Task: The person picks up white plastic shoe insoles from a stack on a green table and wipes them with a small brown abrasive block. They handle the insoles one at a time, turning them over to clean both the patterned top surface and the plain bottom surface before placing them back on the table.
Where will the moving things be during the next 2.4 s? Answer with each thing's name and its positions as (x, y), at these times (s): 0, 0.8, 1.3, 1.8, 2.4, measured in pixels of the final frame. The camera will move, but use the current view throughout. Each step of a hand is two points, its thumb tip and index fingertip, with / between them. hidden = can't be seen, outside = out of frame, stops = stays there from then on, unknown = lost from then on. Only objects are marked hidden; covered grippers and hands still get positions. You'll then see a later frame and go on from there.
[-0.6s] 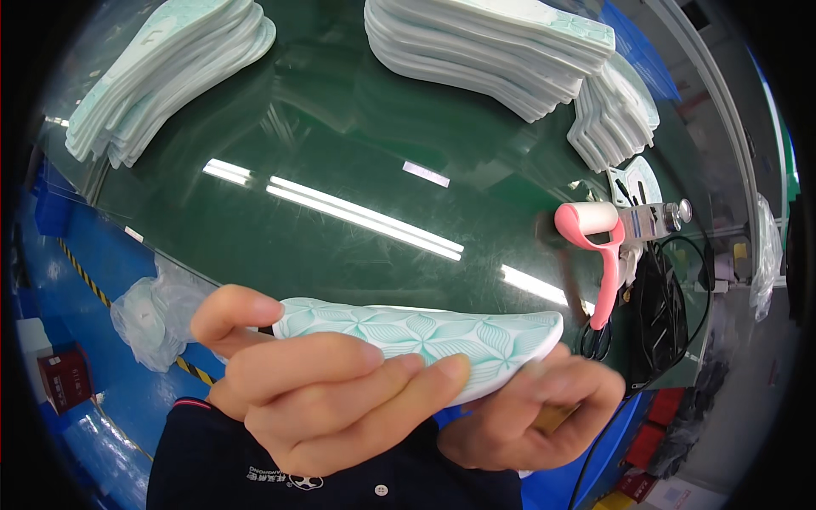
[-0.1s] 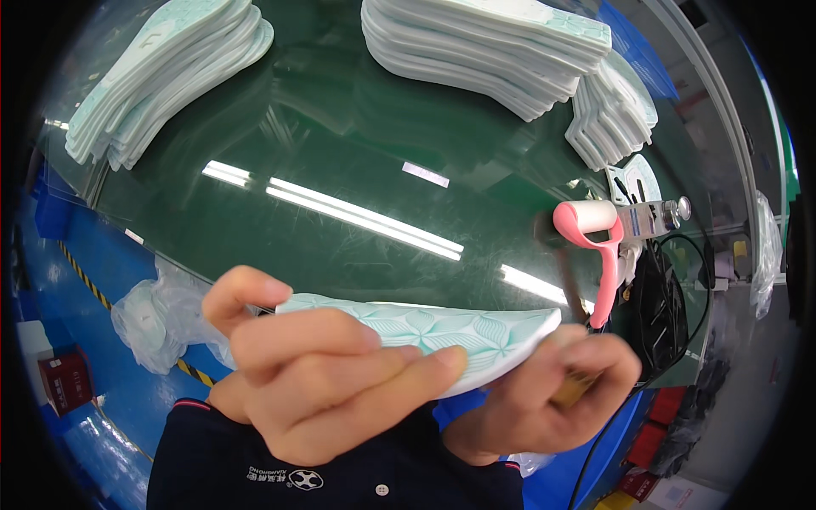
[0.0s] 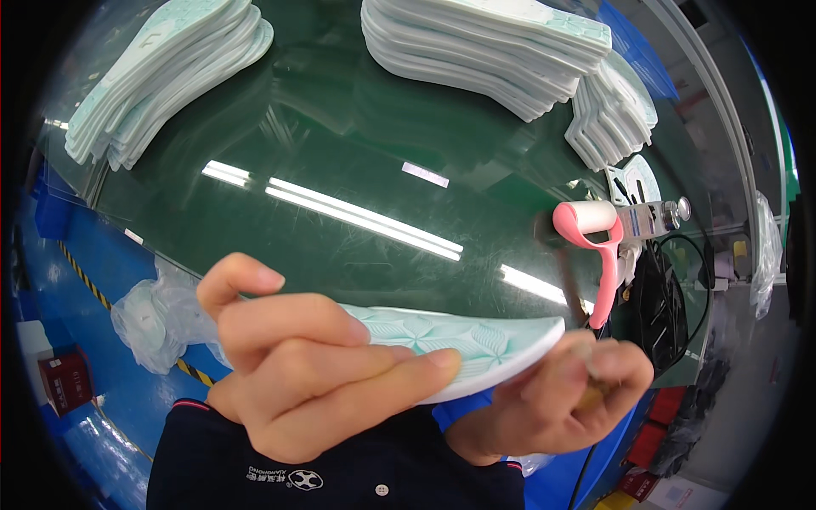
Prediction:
white insole with teal pattern: (427, 339) (418, 366) (419, 348) (416, 339) (424, 335)
small brown abrasive block: (588, 389) (569, 436) (554, 404) (541, 402) (546, 399)
left hand: (435, 382)/(433, 361) (438, 408)/(427, 395) (444, 390)/(441, 387) (451, 383)/(444, 381) (452, 384)/(448, 364)
right hand: (512, 380)/(587, 368) (556, 429)/(589, 418) (485, 384)/(543, 384) (455, 389)/(526, 367) (463, 381)/(526, 375)

